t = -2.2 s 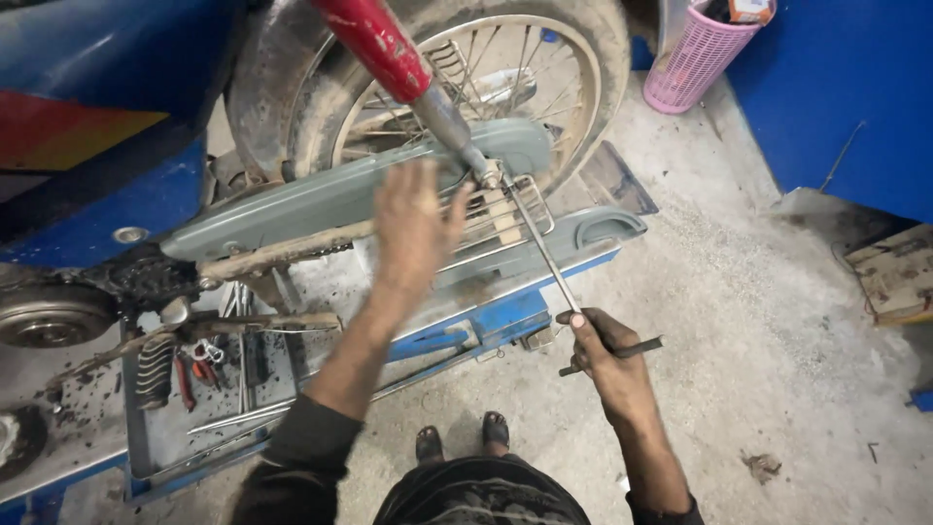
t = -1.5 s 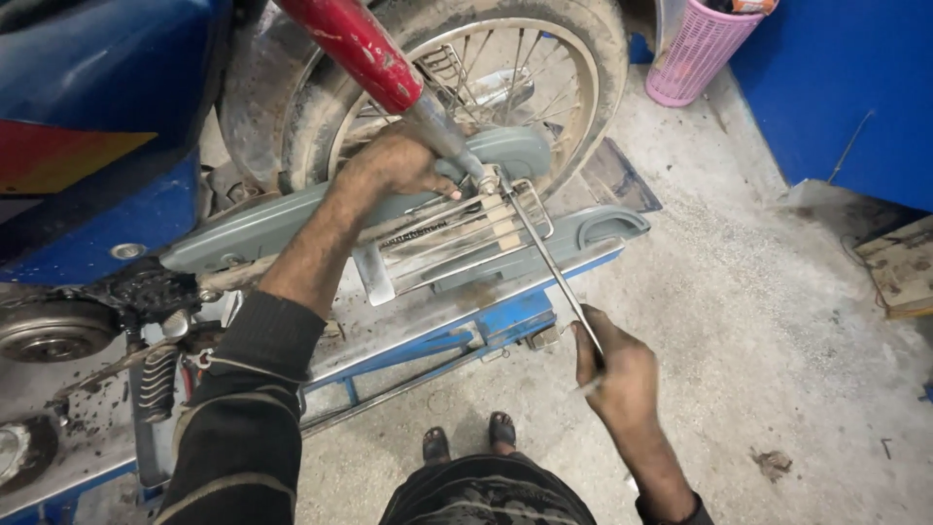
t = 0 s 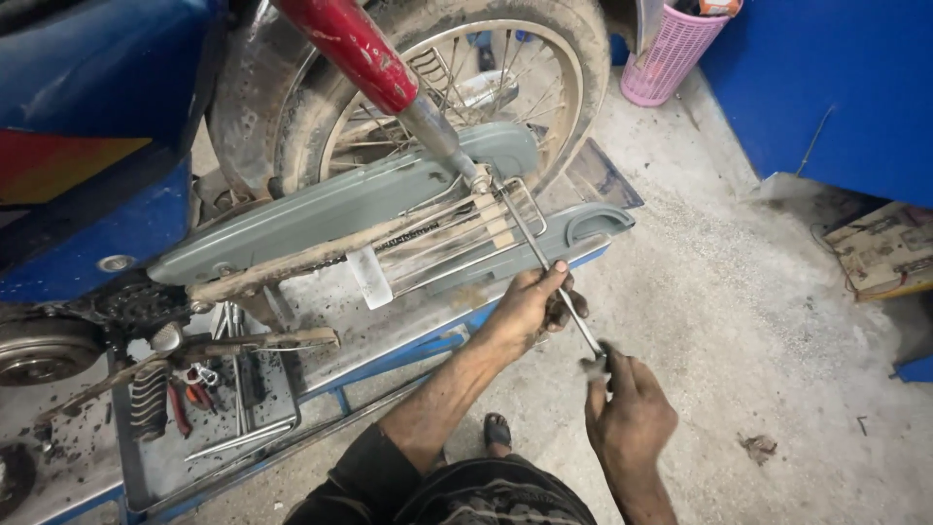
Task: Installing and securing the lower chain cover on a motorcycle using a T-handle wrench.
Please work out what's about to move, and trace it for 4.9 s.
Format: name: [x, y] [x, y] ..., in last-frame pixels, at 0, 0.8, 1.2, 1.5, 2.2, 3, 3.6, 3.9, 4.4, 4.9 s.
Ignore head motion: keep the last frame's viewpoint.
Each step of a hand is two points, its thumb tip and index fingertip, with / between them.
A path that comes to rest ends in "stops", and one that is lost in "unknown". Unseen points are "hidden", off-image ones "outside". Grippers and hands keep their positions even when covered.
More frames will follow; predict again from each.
metal T-handle wrench: [555, 281] [553, 281] [548, 287] [537, 315] [363, 315] [351, 306] stops
left hand: [568, 265]/[573, 287] [562, 257]/[570, 281] [562, 270]/[567, 294] [550, 330]/[538, 360] [384, 311]/[383, 313] [464, 195]/[437, 167] stops
right hand: [595, 364]/[601, 348] [654, 361]/[603, 391] [711, 330]/[677, 322] [546, 187]/[559, 178] [494, 167]/[500, 174] [488, 167]/[492, 178] stops

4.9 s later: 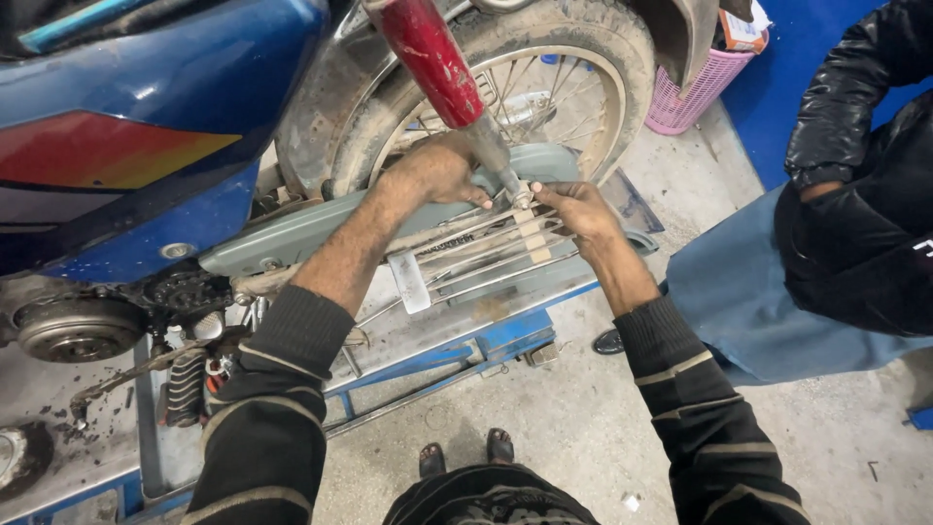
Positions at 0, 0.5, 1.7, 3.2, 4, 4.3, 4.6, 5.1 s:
left hand: [501, 205]/[480, 183] [499, 208]/[476, 186] [501, 204]/[475, 187] [518, 193]/[478, 180] [508, 184]/[476, 178] stops

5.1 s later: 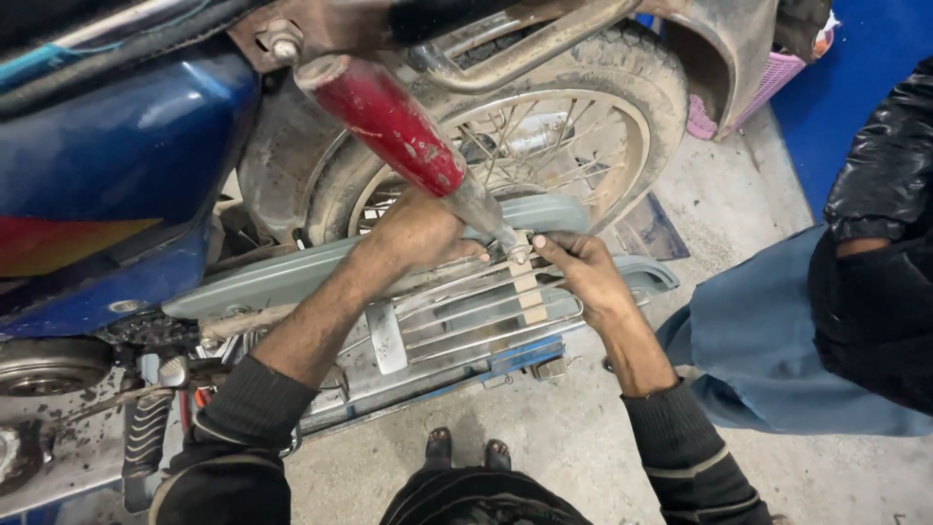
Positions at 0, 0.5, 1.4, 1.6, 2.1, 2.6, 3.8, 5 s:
left hand: [493, 252]/[466, 240] [496, 258]/[469, 238] [500, 258]/[474, 236] [501, 259]/[475, 236] [502, 259]/[475, 235] [499, 255]/[478, 234] [496, 264]/[470, 235] [503, 274]/[483, 225]

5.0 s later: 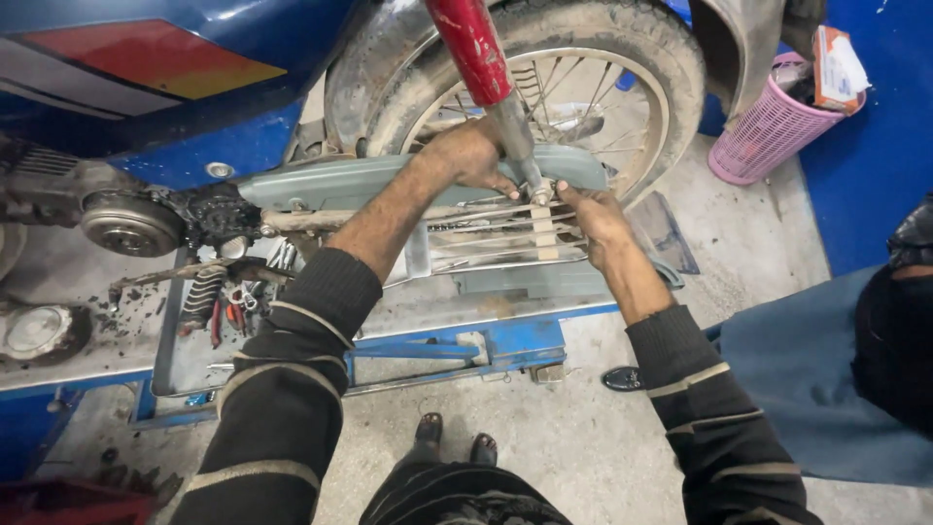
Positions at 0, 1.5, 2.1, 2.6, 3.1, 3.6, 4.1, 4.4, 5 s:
metal T-handle wrench: hidden hidden hidden hidden hidden hidden hidden [415, 277] [501, 391]
left hand: [525, 198]/[514, 159] [526, 195]/[514, 155] [529, 197]/[515, 156] [528, 201]/[513, 155] [524, 202]/[515, 162] [485, 221]/[481, 177] [324, 393]/[329, 383] [285, 398]/[295, 392] [501, 350]/[511, 361]
right hand: [555, 185]/[556, 195] [556, 187]/[561, 194] [554, 186]/[556, 193] [551, 191]/[554, 195] [554, 194]/[556, 196] [545, 242]/[529, 245] [349, 313]/[368, 313] [354, 320]/[359, 316] [500, 418]/[503, 412]

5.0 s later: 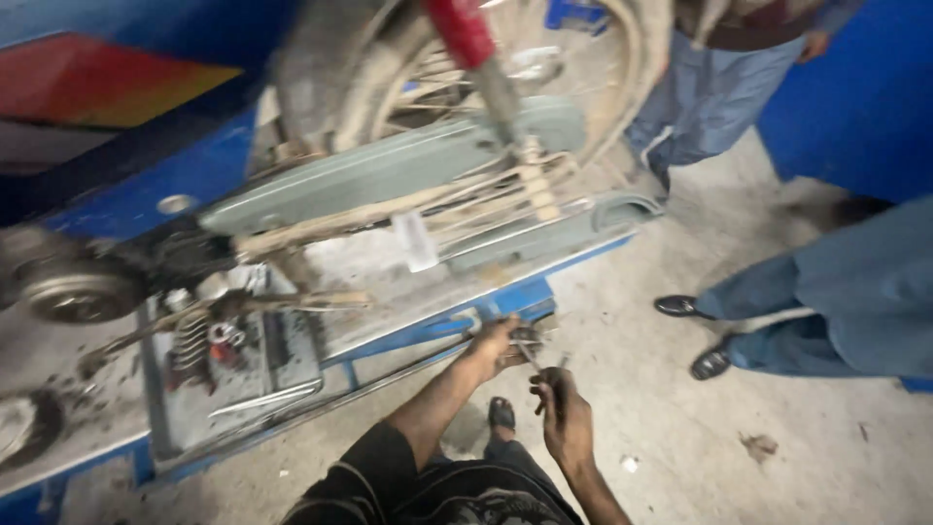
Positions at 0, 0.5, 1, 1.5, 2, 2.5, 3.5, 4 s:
metal T-handle wrench: [528, 354] [604, 265] [597, 251] [602, 248] [593, 242] [591, 238] [611, 245] [609, 251]
left hand: [514, 315]/[526, 322] [617, 247]/[621, 265] [606, 231]/[618, 241] [609, 225]/[618, 236] [591, 226]/[590, 236] [497, 161]/[475, 126] [508, 161]/[477, 142] [631, 239]/[643, 273]
right hand: [542, 381]/[541, 374] [648, 346]/[648, 329] [657, 323]/[638, 327] [655, 339]/[642, 356] [632, 299]/[609, 301] [611, 295]/[606, 278] [670, 263]/[616, 263] [700, 265]/[622, 289]

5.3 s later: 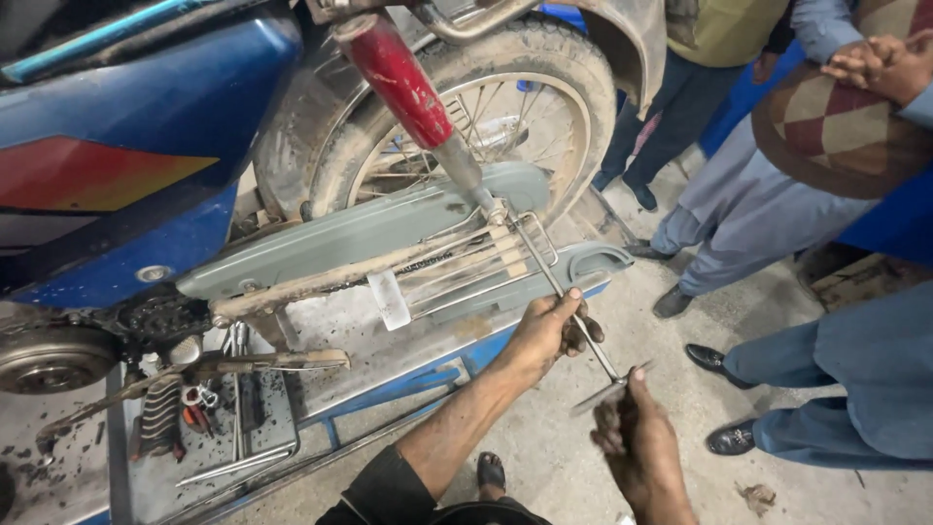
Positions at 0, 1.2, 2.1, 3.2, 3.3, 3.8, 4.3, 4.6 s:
metal T-handle wrench: [566, 302] [563, 300] [556, 295] [564, 303] [565, 302] [549, 331] [376, 340] [364, 340]
left hand: [581, 290]/[586, 313] [497, 237]/[474, 204] [471, 223]/[474, 190] [582, 296]/[587, 321] [582, 294]/[588, 317] [571, 350]/[571, 380] [380, 345]/[378, 352] [442, 360]/[441, 358]
right hand: [635, 370]/[620, 406] [582, 348]/[582, 337] [593, 340]/[572, 331] [627, 381]/[606, 386] [635, 367]/[603, 396] [674, 353]/[664, 347] [512, 202]/[516, 208] [504, 201]/[511, 207]

